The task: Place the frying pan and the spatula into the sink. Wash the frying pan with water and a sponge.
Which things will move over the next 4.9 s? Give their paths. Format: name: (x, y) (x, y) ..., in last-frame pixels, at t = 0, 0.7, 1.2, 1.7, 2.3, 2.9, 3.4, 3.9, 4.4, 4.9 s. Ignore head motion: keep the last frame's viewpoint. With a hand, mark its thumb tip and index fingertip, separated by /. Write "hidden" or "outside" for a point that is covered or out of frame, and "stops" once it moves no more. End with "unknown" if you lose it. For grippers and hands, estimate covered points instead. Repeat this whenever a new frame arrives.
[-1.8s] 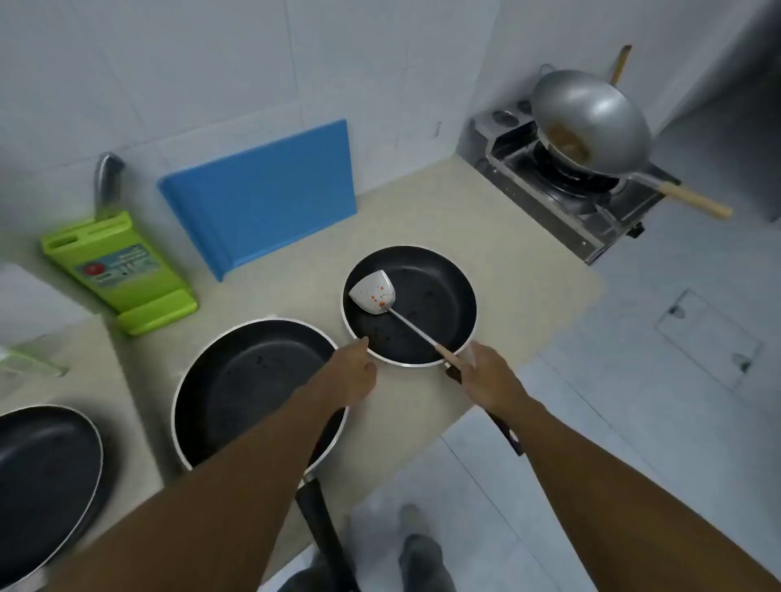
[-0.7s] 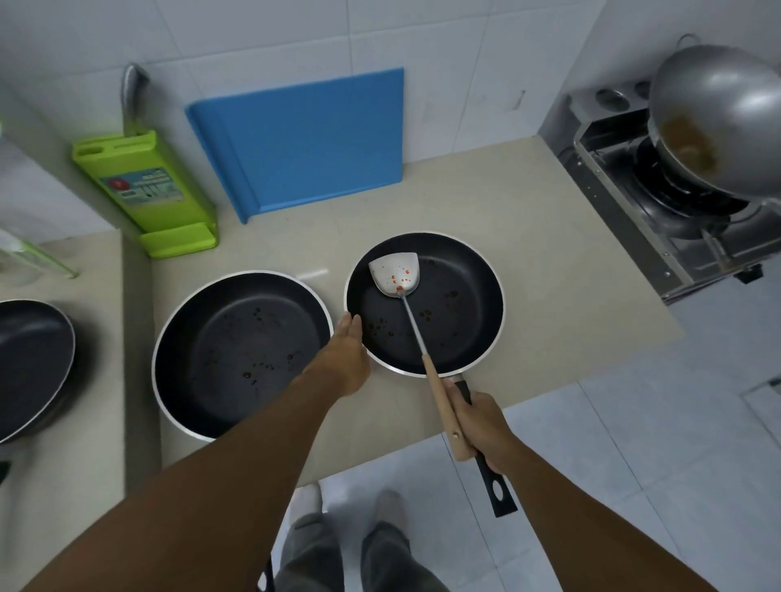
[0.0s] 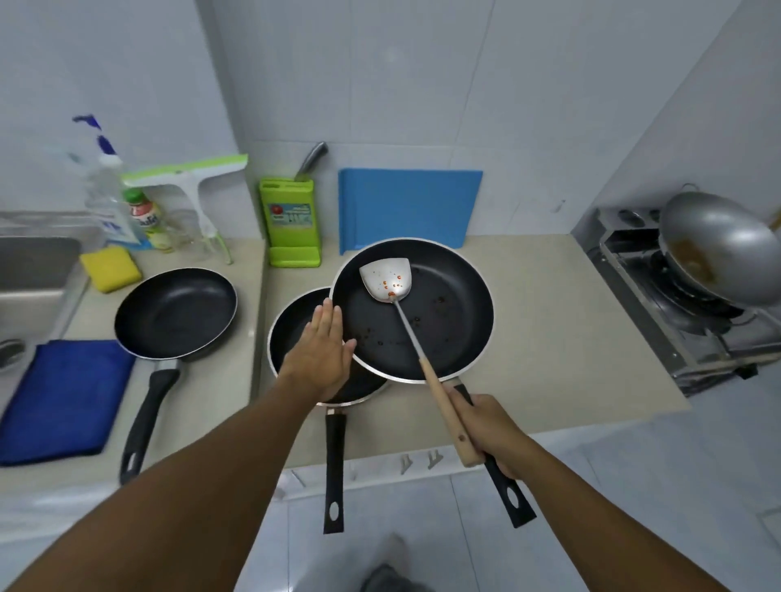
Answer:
black frying pan with silver rim: (412, 311) (50, 360) outside outside outside outside outside outside outside outside
metal spatula with wooden handle: (419, 349) (20, 423) outside outside outside outside outside outside stops
left hand: (350, 338)/(332, 306) outside outside outside outside outside outside outside outside outside
right hand: (446, 380)/(450, 417) (43, 462)/(59, 505) outside outside outside outside outside outside outside outside

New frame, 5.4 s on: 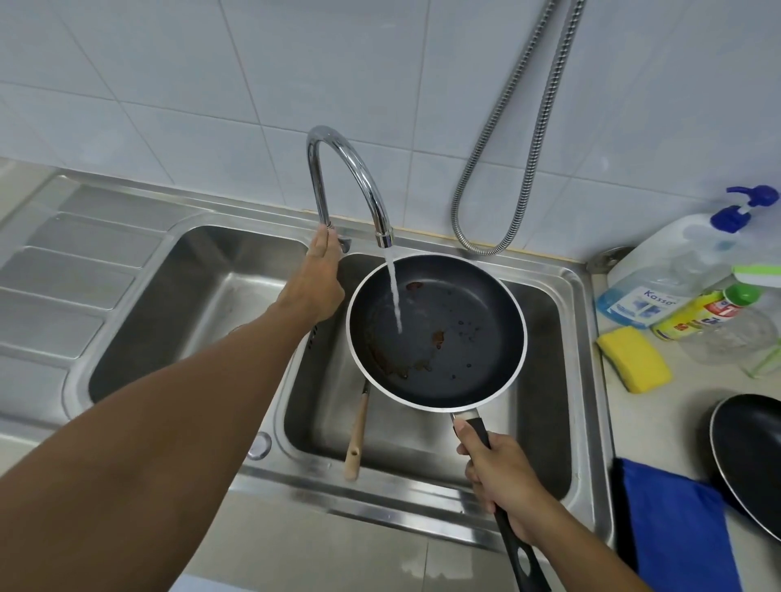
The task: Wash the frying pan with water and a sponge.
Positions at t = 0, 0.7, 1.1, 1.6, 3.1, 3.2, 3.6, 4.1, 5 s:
black frying pan with silver rim: (437, 332) (415, 324) (418, 337) (431, 337) (411, 324) (410, 323) (414, 320) (413, 319) (407, 312)
yellow sponge: (635, 360) (635, 360) (635, 360) (635, 360) hidden (375, 205) (379, 305) (455, 321) (445, 333)
left hand: (322, 285)/(329, 230) (455, 399)/(456, 427) (440, 418)/(443, 426) (427, 416)/(424, 422) (378, 375)/(392, 409) (377, 373)/(391, 407) (371, 371)/(396, 419) (372, 370)/(401, 427) (360, 356)/(382, 406)
right hand: (459, 420)/(464, 457) (437, 434)/(428, 448) (444, 475)/(418, 508) (537, 403)/(534, 405) unknown

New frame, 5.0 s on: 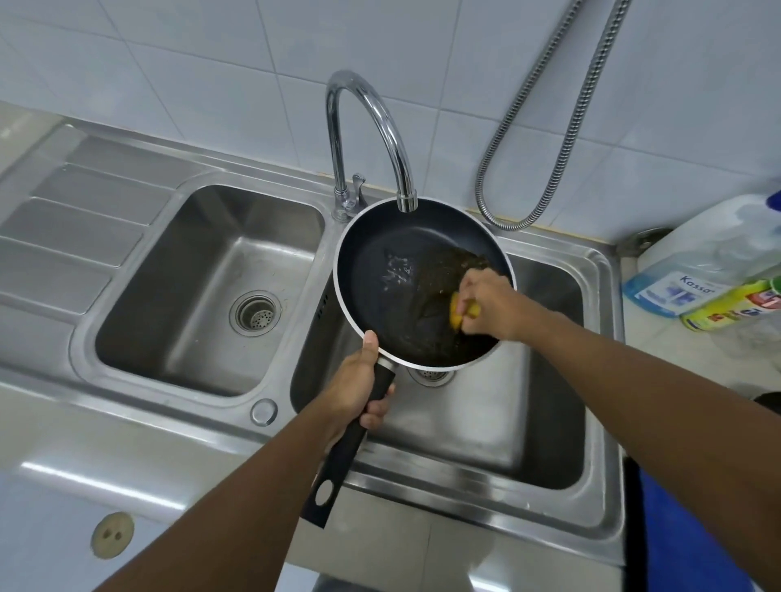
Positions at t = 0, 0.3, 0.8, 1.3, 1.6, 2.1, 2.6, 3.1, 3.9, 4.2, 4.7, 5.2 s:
black frying pan with silver rim: (425, 284) (444, 298) (430, 286) (452, 294) (428, 290) (446, 292) (441, 292) (463, 293) (450, 295) (460, 300) (467, 304) (483, 310)
yellow sponge: (461, 310) (435, 239) (432, 326) (412, 251) (399, 335) (458, 252) (413, 340) (459, 238) hidden hidden (612, 313) (655, 334)
left hand: (373, 328)/(393, 380) (390, 339)/(402, 391) (374, 329)/(388, 382) (392, 333)/(400, 387) (371, 331)/(384, 385) (387, 333)/(395, 395) (384, 332)/(394, 387) (400, 332)/(409, 386) (392, 337)/(404, 398) (400, 342)/(416, 396) (420, 353)/(440, 406) (440, 364)/(467, 419)
right hand: (466, 327)/(464, 322) (437, 263)/(435, 246) (436, 341)/(425, 325) (408, 253)/(413, 234) (409, 353)/(398, 342) (473, 259)/(473, 257) (412, 355)/(413, 352) (460, 247)/(465, 243) (434, 269)/(448, 283) (430, 277)/(437, 304) (592, 318)/(607, 295) (638, 336)/(646, 317)

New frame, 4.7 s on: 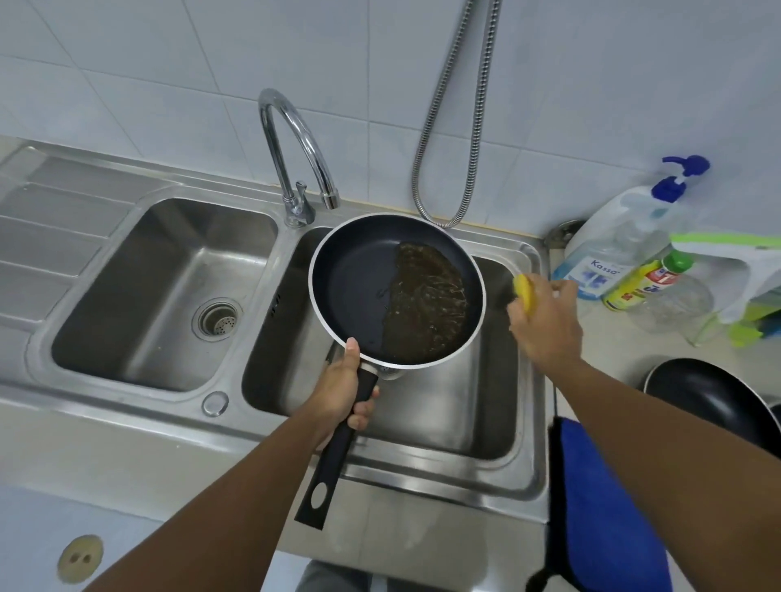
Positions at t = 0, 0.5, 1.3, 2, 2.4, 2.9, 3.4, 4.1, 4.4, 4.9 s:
black frying pan with silver rim: (397, 290) (409, 294) (368, 284) (361, 270) (365, 271) (361, 270) (382, 271) (378, 273) (378, 275) (358, 277)
yellow sponge: (524, 292) (565, 309) hidden hidden (582, 324) stops
left hand: (355, 337)/(377, 384) (373, 345)/(400, 394) (317, 326)/(331, 375) (316, 306)/(331, 354) (316, 310)/(330, 357) (315, 309)/(331, 357) (334, 306)/(347, 334) (329, 308)/(339, 338) (326, 307)/(339, 336) (309, 311)/(325, 332)
right hand: (515, 300)/(527, 279) (560, 315)/(567, 298) (309, 186)/(306, 186) (314, 190)/(313, 200) (334, 313)/(323, 277) (334, 326)/(327, 295) (389, 278)/(417, 259) (326, 279)/(333, 240) (346, 297)/(356, 261) (350, 333)/(334, 295)

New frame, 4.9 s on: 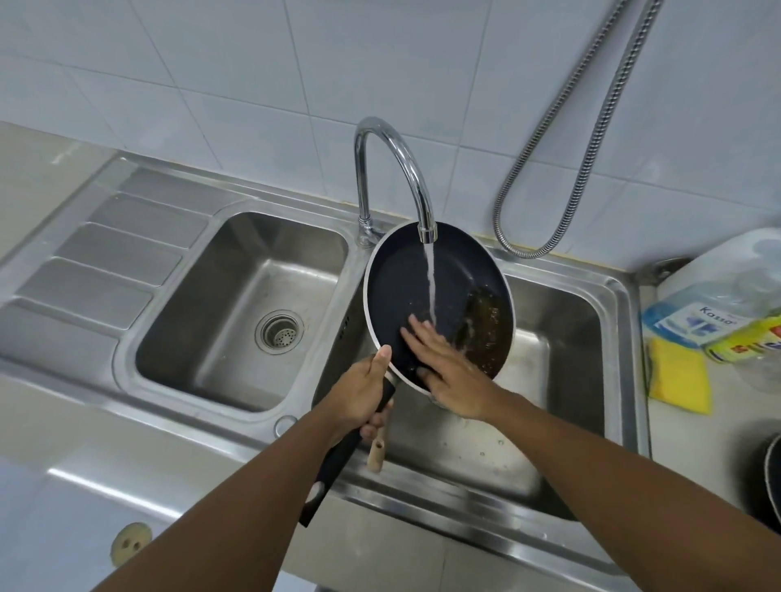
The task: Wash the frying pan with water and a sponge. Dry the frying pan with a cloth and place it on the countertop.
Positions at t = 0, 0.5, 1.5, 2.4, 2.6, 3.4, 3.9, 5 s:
black frying pan with silver rim: (439, 310) (433, 322) (458, 337) (547, 359) (552, 368) (543, 341) (569, 346) (585, 352)
blue cloth: (692, 532) (692, 532) (692, 532) outside outside (588, 400) (629, 326) (568, 362)
left hand: (388, 343)/(400, 365) (384, 358)/(395, 389) (415, 373)/(399, 395) (489, 407)/(500, 438) (490, 413)/(496, 434) (467, 385)/(472, 428) (486, 393)/(491, 447) (498, 394)/(497, 417)
right hand: (421, 365)/(407, 324) (432, 249)/(410, 222) (510, 409)/(482, 372) (640, 529)/(710, 523) (647, 537)/(672, 486) (582, 440)/(536, 410) (603, 355)/(599, 302) (509, 389)/(498, 329)

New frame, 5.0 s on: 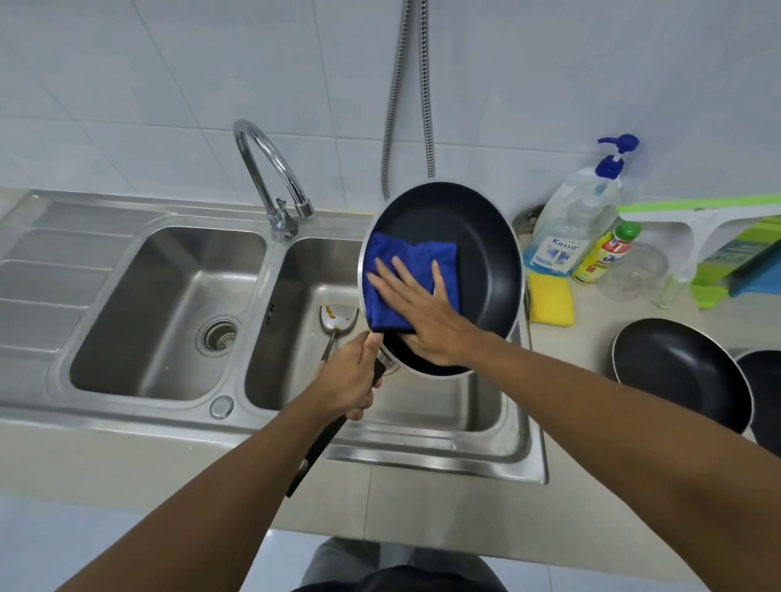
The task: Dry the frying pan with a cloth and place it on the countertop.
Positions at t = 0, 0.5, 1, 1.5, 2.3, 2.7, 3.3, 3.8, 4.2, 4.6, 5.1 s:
black frying pan with silver rim: (442, 280) (450, 292) (416, 264) (415, 262) (441, 282) (428, 283) (446, 300) (441, 302) (475, 318) (594, 335) outside
blue cloth: (411, 282) (415, 248) (383, 312) (412, 338) (391, 274) (463, 340) (481, 371) (567, 425) (582, 432) stops
left hand: (377, 324)/(386, 347) (377, 327)/(385, 358) (353, 334)/(366, 350) (354, 321)/(366, 351) (368, 332)/(382, 356) (365, 339)/(378, 366) (392, 357)/(408, 380) (407, 380)/(427, 384) (429, 402)/(446, 420) (539, 428)/(557, 455) outside
right hand: (394, 323)/(372, 274) (407, 287)/(394, 226) (381, 346)/(366, 296) (425, 373)/(389, 328) (403, 299)/(381, 257) (470, 360)/(442, 345) (503, 372)/(470, 353) (532, 415)/(558, 373) (577, 371)/(579, 358) (690, 380)/(674, 361) outside

